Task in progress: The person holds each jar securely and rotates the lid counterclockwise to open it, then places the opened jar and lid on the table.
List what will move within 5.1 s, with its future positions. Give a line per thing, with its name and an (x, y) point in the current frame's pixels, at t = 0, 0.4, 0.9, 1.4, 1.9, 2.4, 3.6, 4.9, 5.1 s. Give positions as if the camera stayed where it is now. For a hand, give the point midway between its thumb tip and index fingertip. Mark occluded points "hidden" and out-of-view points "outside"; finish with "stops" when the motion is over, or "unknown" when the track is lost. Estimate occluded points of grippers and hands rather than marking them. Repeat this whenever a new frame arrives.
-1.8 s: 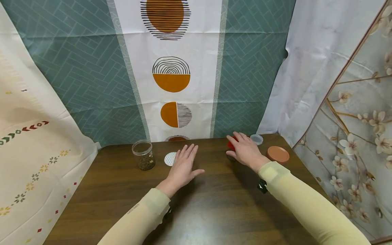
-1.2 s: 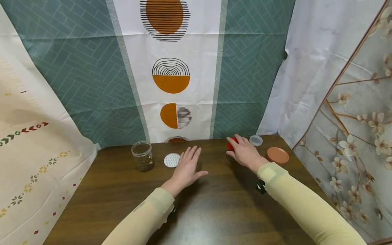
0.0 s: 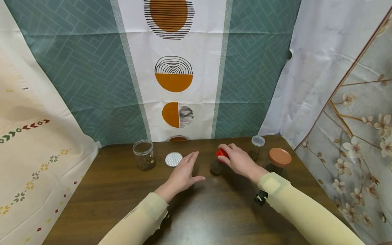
small clear jar of dark seeds (red-lid jar body): (217, 166) (207, 172) (199, 176) (196, 180) (195, 184) stops
red screw lid: (222, 154) (215, 163) (211, 170) (207, 173) (205, 178) stops
right hand: (217, 154) (210, 161) (206, 169) (202, 173) (200, 178) (200, 179) (199, 182) (199, 180) (201, 174)

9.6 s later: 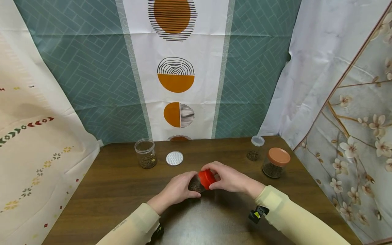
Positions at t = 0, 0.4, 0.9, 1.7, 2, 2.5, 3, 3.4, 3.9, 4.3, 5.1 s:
right hand: (204, 179) (203, 171) (203, 175) (204, 177) (203, 179) (202, 177) (204, 175) (204, 177) (204, 179) (204, 180) (203, 175)

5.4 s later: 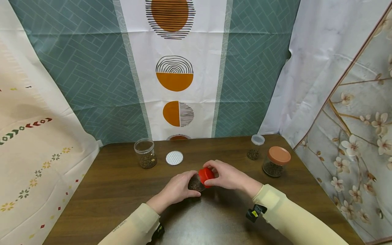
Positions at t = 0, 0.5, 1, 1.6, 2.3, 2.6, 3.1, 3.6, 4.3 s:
small clear jar of dark seeds (red-lid jar body): (196, 182) (197, 182) (197, 182) (190, 177) (170, 175) (162, 174) (150, 173) (141, 172) (141, 172)
red screw lid: (206, 176) (208, 177) (209, 176) (211, 171) (202, 170) (195, 170) (182, 169) (174, 171) (170, 172)
left hand: (198, 185) (198, 185) (197, 185) (187, 180) (169, 178) (162, 177) (150, 176) (142, 176) (143, 176)
right hand: (203, 176) (204, 178) (206, 178) (206, 173) (198, 171) (189, 171) (177, 170) (169, 173) (166, 174)

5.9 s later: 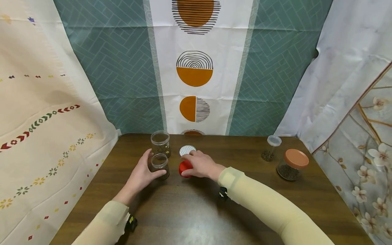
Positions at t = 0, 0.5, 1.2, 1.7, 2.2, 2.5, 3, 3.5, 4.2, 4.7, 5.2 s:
slim clear jar with translucent lid: (271, 148) (271, 148) (271, 148) (271, 148) (271, 148) (271, 148) (271, 148) (271, 148) (273, 151) (266, 156) (249, 159)
left hand: (156, 160) (163, 158) (183, 159) (199, 159) (210, 158) (213, 158) (217, 158) (219, 158) stops
right hand: (180, 166) (190, 159) (214, 159) (232, 156) (245, 152) (253, 147) (263, 142) (266, 143) (265, 144) (256, 148) (244, 154)

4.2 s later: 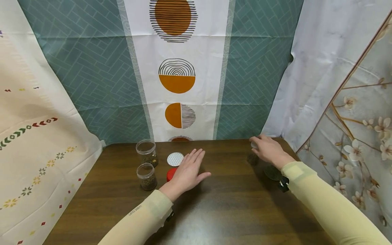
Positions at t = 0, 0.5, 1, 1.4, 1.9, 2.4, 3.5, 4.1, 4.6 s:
slim clear jar with translucent lid: (254, 154) (246, 160) (229, 163) (220, 168) (211, 172) (206, 176) stops
left hand: (206, 163) (206, 164) (204, 166) (204, 169) (203, 176) (201, 182) (201, 185) stops
right hand: (250, 146) (242, 151) (229, 157) (222, 164) (214, 170) (209, 175) stops

